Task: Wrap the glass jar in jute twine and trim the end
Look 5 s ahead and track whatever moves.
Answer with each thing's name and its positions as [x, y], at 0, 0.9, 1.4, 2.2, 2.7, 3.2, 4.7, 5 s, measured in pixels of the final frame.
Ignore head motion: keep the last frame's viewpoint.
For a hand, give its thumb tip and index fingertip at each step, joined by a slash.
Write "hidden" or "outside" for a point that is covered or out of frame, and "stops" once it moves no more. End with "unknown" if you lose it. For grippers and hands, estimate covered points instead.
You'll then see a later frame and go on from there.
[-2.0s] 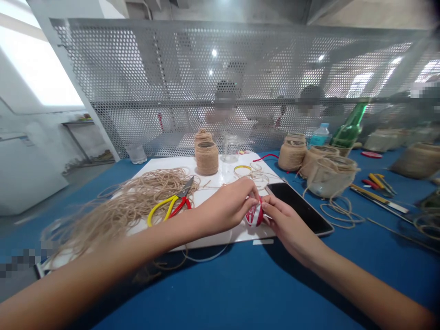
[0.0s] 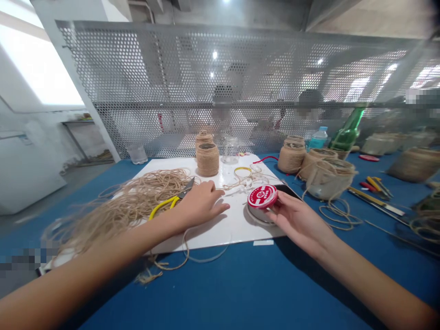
round red and white lid: [263, 196] [269, 193] [265, 201] [266, 200] [265, 202] [268, 208] [226, 191] [221, 189]
thin curved translucent strip: [208, 260] [208, 260] [208, 260] [208, 260] [208, 260] [208, 260] [208, 260] [171, 277]
left hand: [227, 206]/[225, 196] [258, 205]/[279, 198] [265, 196]/[263, 195] [266, 218]/[269, 212] [263, 220]/[267, 201] [266, 202]/[280, 193] [225, 205]/[226, 167] [222, 201]/[223, 169]
right hand: [275, 190]/[272, 192] [280, 188]/[277, 190] [278, 192]/[271, 188] [278, 193]/[273, 190] [278, 191]/[271, 188] [276, 193]/[271, 183] [232, 227]/[232, 221] [192, 253]/[194, 241]

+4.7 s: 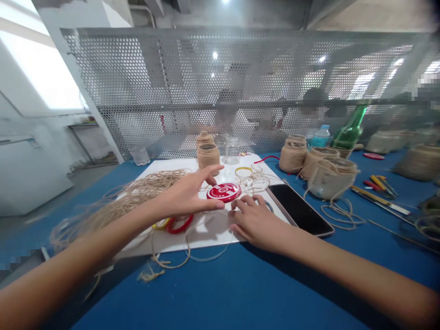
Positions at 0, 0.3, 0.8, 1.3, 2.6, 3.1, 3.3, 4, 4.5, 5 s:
round red and white lid: [224, 192] [220, 189] [225, 209] hidden hidden [223, 209] stops
long white paper strip: hidden [186, 222] [186, 214] [187, 206] [218, 255] stops
short white tape piece: hidden hidden hidden hidden [255, 207] [252, 211] [252, 218] [233, 219] [223, 220] [224, 219]
thin curved translucent strip: [208, 259] [171, 275] [183, 290] [173, 280] stops
left hand: [224, 205]/[224, 167] [221, 201]/[222, 170] [222, 222]/[231, 192] [219, 202]/[226, 187] [248, 205]/[246, 204] [241, 208]/[240, 210] [244, 224]/[241, 224] [219, 215]/[217, 218] [210, 216]/[209, 220] [211, 217]/[212, 218]
right hand: [231, 227]/[231, 221] [192, 253]/[194, 240] [198, 256]/[199, 257] [213, 223]/[206, 222] [262, 215]/[262, 219] [265, 217]/[267, 231] [266, 217]/[269, 229] [260, 220]/[250, 218] [239, 217]/[239, 223] [240, 218]/[238, 223]

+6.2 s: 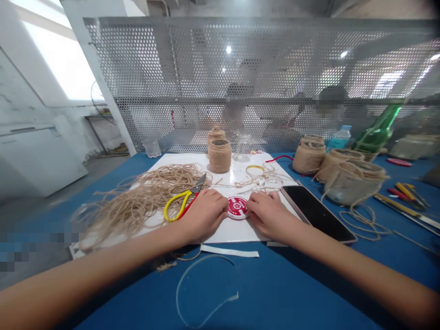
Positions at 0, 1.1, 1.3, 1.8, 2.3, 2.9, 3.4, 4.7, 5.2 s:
left hand: [229, 212]/[225, 213] [226, 210]/[224, 211] [227, 210]/[223, 211] [231, 211]/[230, 208] [230, 211]/[228, 207] [236, 216]/[229, 208] [235, 214]/[231, 209] stops
right hand: [251, 211]/[251, 216] [241, 217]/[244, 212] [234, 219]/[240, 212] [232, 215]/[237, 214] [233, 211]/[236, 215] [237, 213]/[239, 214] [239, 209]/[238, 216] [247, 210]/[238, 217] [249, 213]/[237, 217]

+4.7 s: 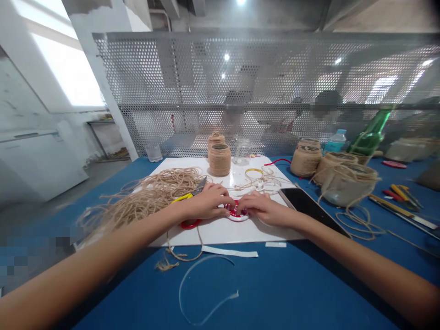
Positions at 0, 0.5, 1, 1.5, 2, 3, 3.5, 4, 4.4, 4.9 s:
round red and white lid: [236, 211] [236, 211] [235, 210] [239, 211] [240, 207] [252, 194] [252, 192] [260, 192] stops
left hand: [231, 214]/[234, 210] [229, 213]/[233, 211] [226, 209]/[228, 206] [242, 227]/[244, 200] [242, 222]/[246, 191] [244, 200]/[237, 205] [243, 202]/[237, 206] [246, 202]/[240, 206] stops
right hand: [246, 211]/[238, 218] [248, 213]/[237, 217] [254, 215]/[239, 217] [258, 205]/[243, 206] [263, 196]/[255, 194] [251, 199]/[251, 204] [252, 205]/[247, 207] [255, 205]/[251, 208] stops

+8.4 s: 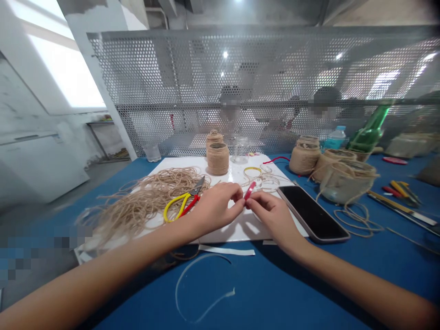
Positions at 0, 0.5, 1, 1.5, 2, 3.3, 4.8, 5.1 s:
round red and white lid: [250, 192] [251, 191] [250, 191] [247, 189] [245, 191] [246, 191] [245, 194] [236, 200]
left hand: [243, 202]/[240, 203] [243, 202]/[239, 203] [244, 199]/[242, 203] [242, 197]/[240, 204] [232, 199]/[230, 202] [206, 179]/[212, 175] [250, 214]/[246, 165] [244, 218]/[243, 174]
right hand: [249, 200]/[246, 206] [249, 201]/[246, 206] [250, 199]/[246, 203] [249, 199]/[245, 203] [252, 194]/[250, 196] [258, 186]/[257, 190] [259, 188]/[254, 188] [254, 200]/[252, 204]

